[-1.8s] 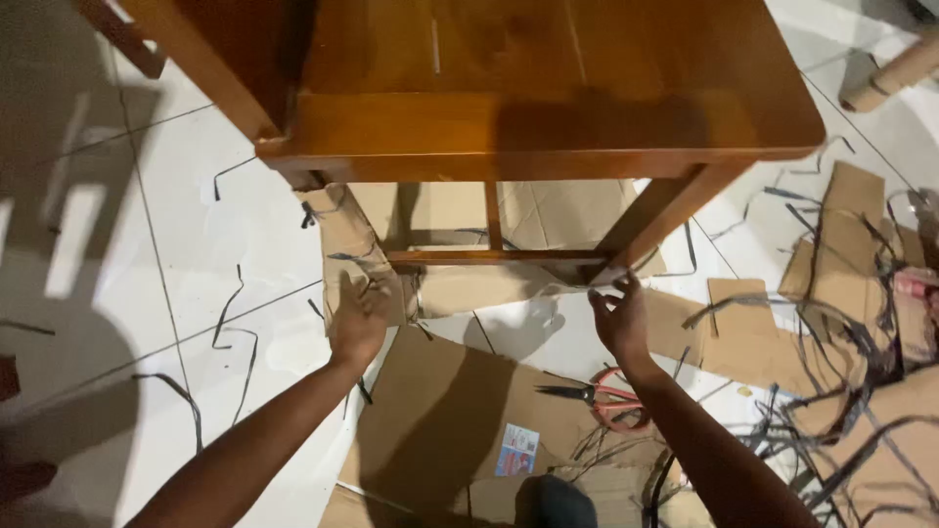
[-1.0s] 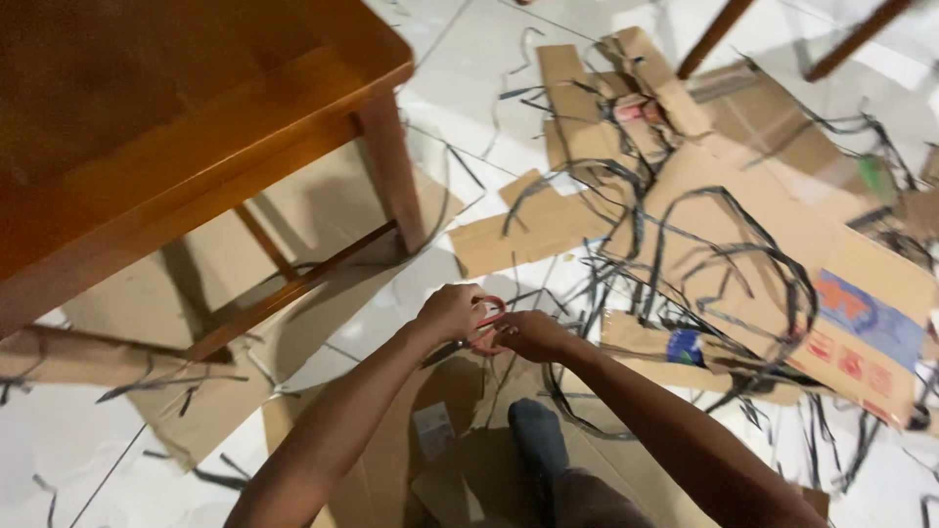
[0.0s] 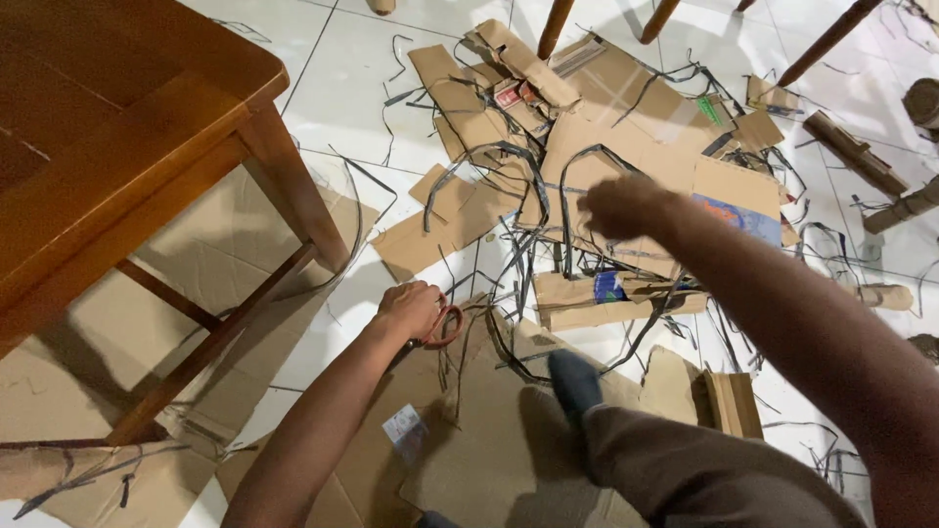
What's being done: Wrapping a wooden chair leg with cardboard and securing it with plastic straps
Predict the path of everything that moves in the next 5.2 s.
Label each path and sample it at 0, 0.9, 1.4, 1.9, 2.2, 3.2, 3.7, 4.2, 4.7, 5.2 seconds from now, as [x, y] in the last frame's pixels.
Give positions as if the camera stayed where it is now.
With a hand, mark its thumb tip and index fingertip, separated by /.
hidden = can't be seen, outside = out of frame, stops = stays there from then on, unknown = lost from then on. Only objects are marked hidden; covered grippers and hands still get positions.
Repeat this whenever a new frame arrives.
brown cardboard strip: [453, 107] [453, 107] [453, 107] [453, 107] [461, 100] [418, 285] [365, 235] [325, 187] [318, 175] [305, 177]
left hand: [435, 306]/[435, 302] [424, 312]/[424, 301] [417, 280]/[414, 265] [440, 282]/[429, 245] [440, 280]/[430, 246] [399, 303]/[395, 300] [370, 294]/[361, 313] [318, 204]/[313, 212] [315, 182]/[243, 172] [326, 189]/[254, 168]
right hand: [586, 224]/[601, 213] [547, 226]/[550, 228] [514, 249]/[512, 250] [495, 129]/[503, 114] [478, 148]/[501, 136] [443, 341]/[443, 340] [392, 246]/[392, 249] [351, 189]/[351, 194] [338, 176]/[338, 161] [314, 225]/[329, 147]

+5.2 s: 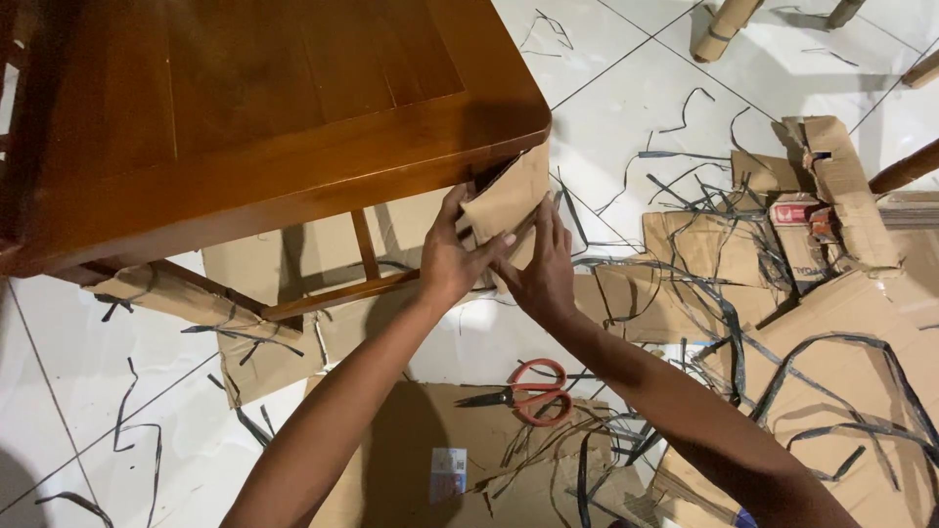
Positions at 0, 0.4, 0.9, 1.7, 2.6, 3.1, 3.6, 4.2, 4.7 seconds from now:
brown cardboard strip: [509, 205] [518, 198] [509, 202] [476, 210] [477, 228] [482, 254] [473, 278] [468, 285] [454, 293]
left hand: [515, 235]/[469, 181] [527, 196]/[490, 182] [515, 232]/[479, 195] [522, 227]/[511, 202] [502, 212]/[493, 203] [510, 247]/[496, 241] [488, 256]/[475, 243] [465, 275]/[459, 269] [439, 289]/[409, 271]
right hand: [485, 256]/[546, 195] [489, 260]/[546, 188] [478, 256]/[525, 183] [473, 245]/[492, 197] [464, 272]/[491, 242] [465, 300]/[491, 264] [474, 324]/[486, 255] [531, 341]/[526, 329] [603, 315]/[597, 309]

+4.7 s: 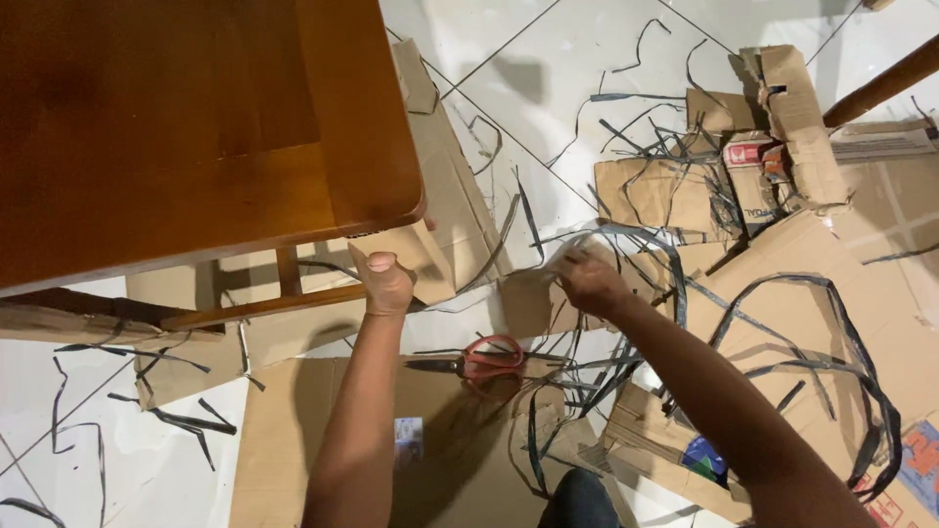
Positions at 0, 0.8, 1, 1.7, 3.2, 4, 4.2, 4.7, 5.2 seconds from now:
brown cardboard strip: [411, 258] [409, 256] [410, 258] [414, 259] [428, 246] [420, 229] [419, 229] [410, 237] [405, 237]
short black plastic strap: [493, 255] [493, 255] [493, 255] [501, 253] [477, 158] [375, 258] [367, 255] [351, 263] [340, 292]
long black plastic strap: [631, 232] [657, 231] stops
left hand: [392, 255]/[356, 240] [383, 253]/[368, 228] [397, 259]/[387, 255] [395, 262]/[379, 244] [400, 237]/[405, 207] [418, 242]/[396, 204] [389, 237]/[389, 214] [358, 239]/[361, 228] [354, 284]/[377, 273]
right hand: [558, 271]/[551, 266] [542, 269]/[534, 250] [544, 262]/[537, 247] [505, 286]/[488, 279] [493, 165]/[506, 176] [379, 265]/[379, 201] [370, 254]/[375, 200] [380, 252]/[392, 205] [370, 256]/[400, 222]

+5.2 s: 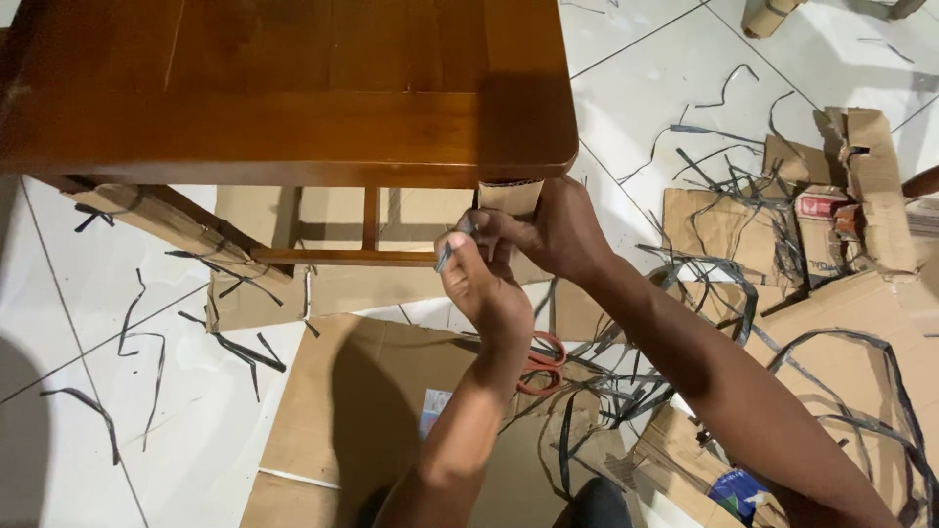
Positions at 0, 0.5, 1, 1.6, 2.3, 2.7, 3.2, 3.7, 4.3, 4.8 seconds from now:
short black plastic strap: [459, 235] [479, 236] [496, 234] [487, 242] [501, 266] [505, 261] [499, 242] [501, 234] [519, 275] [541, 301]
left hand: [457, 238]/[478, 232] [482, 236]/[498, 227] [513, 230]/[511, 233] [493, 217]/[494, 217] [513, 242]/[504, 236] [513, 246]/[513, 256] [500, 239]/[484, 239] [505, 238]/[490, 234] [511, 237]/[500, 240] [488, 236]/[493, 238]
right hand: [477, 215]/[505, 192] [515, 212]/[525, 225] [529, 278]/[511, 255] [491, 299]/[476, 289] [511, 220]/[515, 228] [497, 226]/[504, 229] [502, 222]/[511, 231] [520, 230]/[523, 249] [555, 333]/[538, 352] [617, 425]/[643, 438]

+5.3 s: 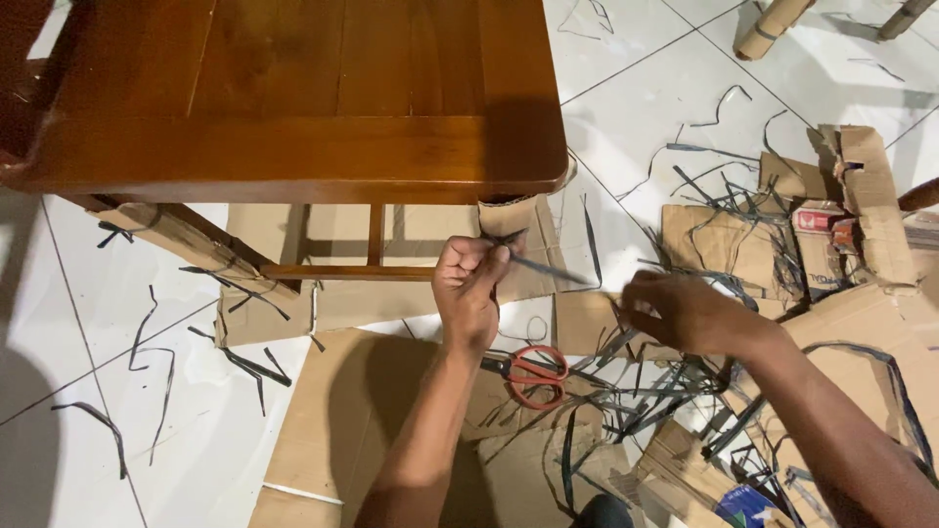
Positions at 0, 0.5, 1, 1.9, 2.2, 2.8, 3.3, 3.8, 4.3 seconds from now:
brown cardboard strip: [508, 223] [508, 219] [515, 227] [521, 227] [525, 231] [516, 224] [512, 224] [527, 220] [530, 227]
short black plastic strap: [540, 267] [500, 259] [490, 299] [487, 276] [484, 289] [487, 288] [480, 281] [494, 275] [495, 279]
left hand: [508, 249]/[495, 248] [496, 245]/[489, 249] [488, 250]/[489, 249] [455, 227]/[481, 246] [467, 231]/[474, 264] [469, 233]/[477, 265] [466, 238]/[474, 266] [470, 231]/[494, 254] [477, 231]/[505, 255]
right hand: [629, 321]/[624, 316] [513, 271]/[502, 275] [515, 381]/[505, 389] [521, 319]/[509, 308] [580, 166]/[557, 168] [545, 132]/[527, 135] [546, 166]/[530, 165] [539, 170]/[526, 166] [580, 178]/[571, 169]

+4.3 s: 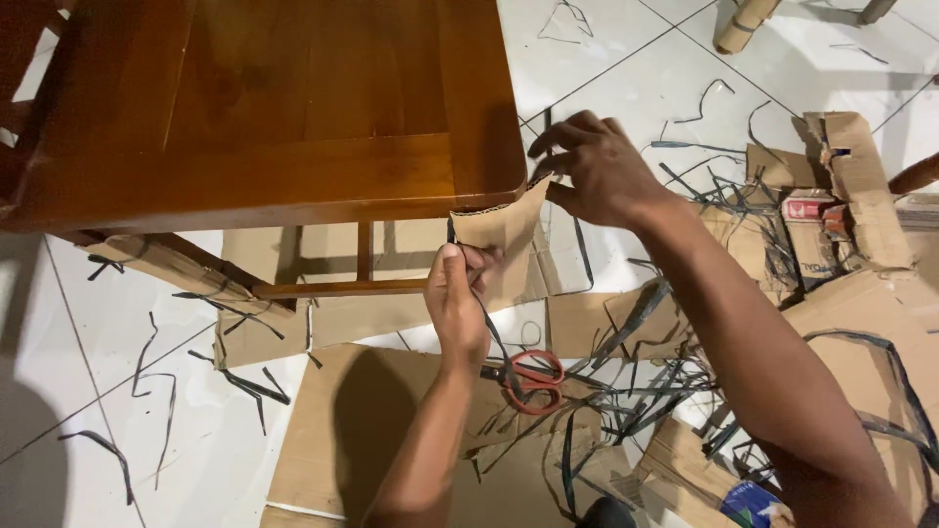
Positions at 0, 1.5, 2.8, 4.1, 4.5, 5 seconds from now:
brown cardboard strip: [502, 238] [482, 231] [479, 225] [478, 234] stops
short black plastic strap: [472, 290] [493, 252] [483, 252] [502, 252] [502, 257] [487, 292]
left hand: [450, 245]/[480, 267] [513, 264]/[510, 272] [499, 255]/[512, 270] [493, 260]/[504, 273] [501, 275]/[509, 291] [508, 280]/[508, 296]
right hand: [551, 186]/[542, 178] [479, 245]/[511, 215] [481, 252]/[482, 246] [544, 229]/[534, 236] [548, 233]/[537, 236] [522, 271]/[487, 267]

